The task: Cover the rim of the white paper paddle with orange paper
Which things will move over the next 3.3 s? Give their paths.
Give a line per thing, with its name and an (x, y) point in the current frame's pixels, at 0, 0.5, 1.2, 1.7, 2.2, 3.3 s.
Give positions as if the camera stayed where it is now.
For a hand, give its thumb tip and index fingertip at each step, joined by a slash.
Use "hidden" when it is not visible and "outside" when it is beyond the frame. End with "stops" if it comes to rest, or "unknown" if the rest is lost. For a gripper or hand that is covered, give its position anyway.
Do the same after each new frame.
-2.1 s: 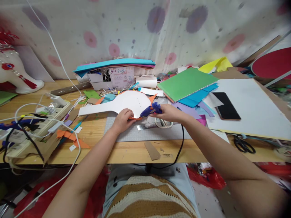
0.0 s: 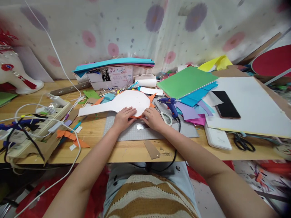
right hand: (140, 118)/(142, 118) (140, 116)/(140, 118) (140, 119)/(141, 117) (139, 116)/(140, 117) (139, 116)/(140, 117) (137, 116)/(147, 98)

